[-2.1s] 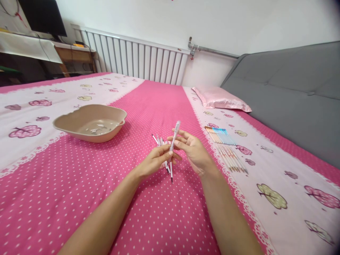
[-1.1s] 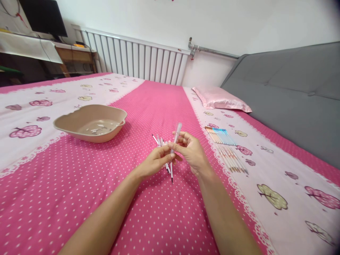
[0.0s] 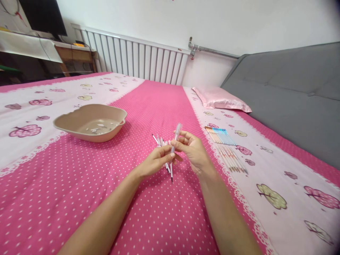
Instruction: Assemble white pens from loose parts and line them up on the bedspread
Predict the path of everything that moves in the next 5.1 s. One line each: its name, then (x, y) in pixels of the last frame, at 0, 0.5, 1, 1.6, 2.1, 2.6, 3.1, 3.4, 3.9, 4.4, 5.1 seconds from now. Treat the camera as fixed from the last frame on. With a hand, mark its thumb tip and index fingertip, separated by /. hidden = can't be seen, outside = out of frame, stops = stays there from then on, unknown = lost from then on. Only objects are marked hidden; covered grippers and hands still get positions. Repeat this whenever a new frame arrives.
white pen with translucent barrel: (175, 140) (175, 139) (174, 139) (176, 140) (172, 137) (173, 139) (174, 139) (174, 139) (174, 139) (172, 138) (153, 133)
left hand: (178, 155)/(184, 155) (177, 153)/(183, 154) (178, 154)/(183, 153) (179, 155)/(184, 156) (176, 152)/(180, 155) (177, 154)/(181, 157) (177, 154)/(180, 160) (178, 154)/(180, 158) (179, 153)/(179, 158) (173, 150)/(175, 152) (163, 144)/(156, 145)
right hand: (172, 141)/(175, 133) (173, 140)/(173, 129) (173, 140)/(173, 132) (170, 143)/(173, 133) (172, 141)/(170, 131) (172, 142)/(173, 134) (171, 143)/(169, 135) (169, 142)/(170, 135) (169, 142)/(170, 135) (167, 141)/(167, 135) (154, 157)/(161, 150)

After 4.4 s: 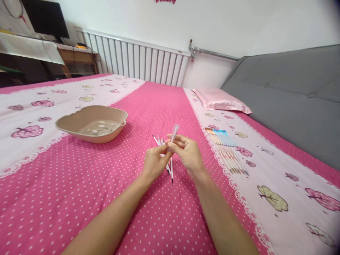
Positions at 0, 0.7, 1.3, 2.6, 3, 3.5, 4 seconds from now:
white pen with translucent barrel: (173, 139) (154, 135) (171, 136) hidden (247, 160) (250, 162) (253, 165)
left hand: (174, 151)/(176, 153) (164, 145)/(157, 146) (158, 154)/(151, 148) (148, 206)/(135, 181) unknown
right hand: (168, 143)/(168, 136) (155, 159)/(162, 151) (176, 151)/(176, 150) unknown

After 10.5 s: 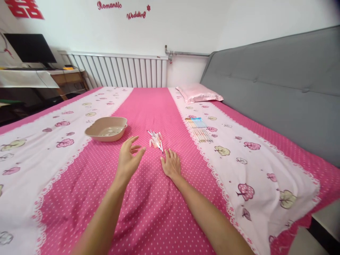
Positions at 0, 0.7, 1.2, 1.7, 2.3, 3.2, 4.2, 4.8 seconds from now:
white ink refill: hidden (157, 133) (157, 133) (157, 133) (157, 133) (160, 134) (164, 121) (165, 120)
left hand: (144, 147)/(138, 136) (151, 134)/(150, 132) (158, 136)/(159, 134) (152, 138)/(155, 134) (151, 136)/(157, 133) (153, 143)/(159, 142) (155, 132)/(155, 131) (160, 132)/(161, 133)
right hand: (162, 157)/(166, 150) (162, 135)/(164, 132) (162, 137)/(159, 135) (165, 135)/(161, 132) (168, 131)/(161, 131) (163, 136)/(160, 137) (166, 121)/(167, 117) (168, 118)/(170, 114)

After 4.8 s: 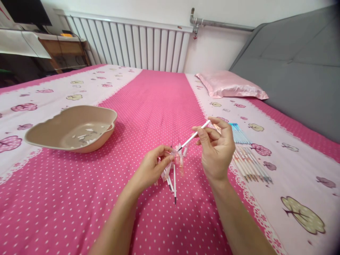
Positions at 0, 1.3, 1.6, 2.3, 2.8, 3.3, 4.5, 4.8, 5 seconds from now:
white ink refill: (194, 135) (187, 138) (184, 140) (174, 145) (167, 140) (155, 136) (169, 142) (179, 148) (179, 149)
translucent pen grip section: (173, 154) (175, 157) (175, 156) (172, 156) (167, 150) (158, 148) (168, 151) (175, 157) (175, 157)
translucent white pen barrel: (185, 151) (185, 151) (185, 151) (185, 151) (185, 151) (186, 150) (194, 128) (197, 125) (195, 126)
left hand: (174, 156)/(175, 155) (177, 159)/(180, 160) (177, 158)/(179, 158) (175, 155)/(178, 152) (170, 149)/(170, 147) (160, 142)/(159, 140) (172, 150)/(171, 148) (179, 157)/(180, 156) (180, 158)/(181, 157)
right hand: (202, 130)/(209, 119) (192, 133)/(197, 122) (187, 136)/(191, 124) (177, 142)/(174, 132) (189, 137)/(190, 129) (195, 152)/(185, 144) (192, 132)/(190, 129) (198, 129)/(194, 123) (197, 129)/(193, 124)

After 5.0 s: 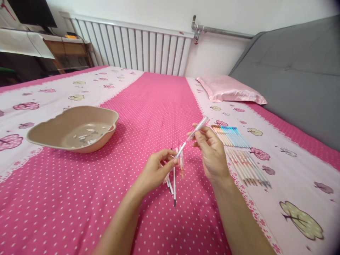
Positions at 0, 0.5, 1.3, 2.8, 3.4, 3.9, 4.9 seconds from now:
translucent white pen barrel: (197, 129) (194, 129) (189, 131) (181, 137) stops
right hand: (197, 132)/(194, 127) (194, 134)/(189, 128) (189, 136)/(185, 129) (182, 140)/(178, 133) (181, 141)/(177, 133) (177, 145)/(176, 133) (177, 147)/(176, 135)

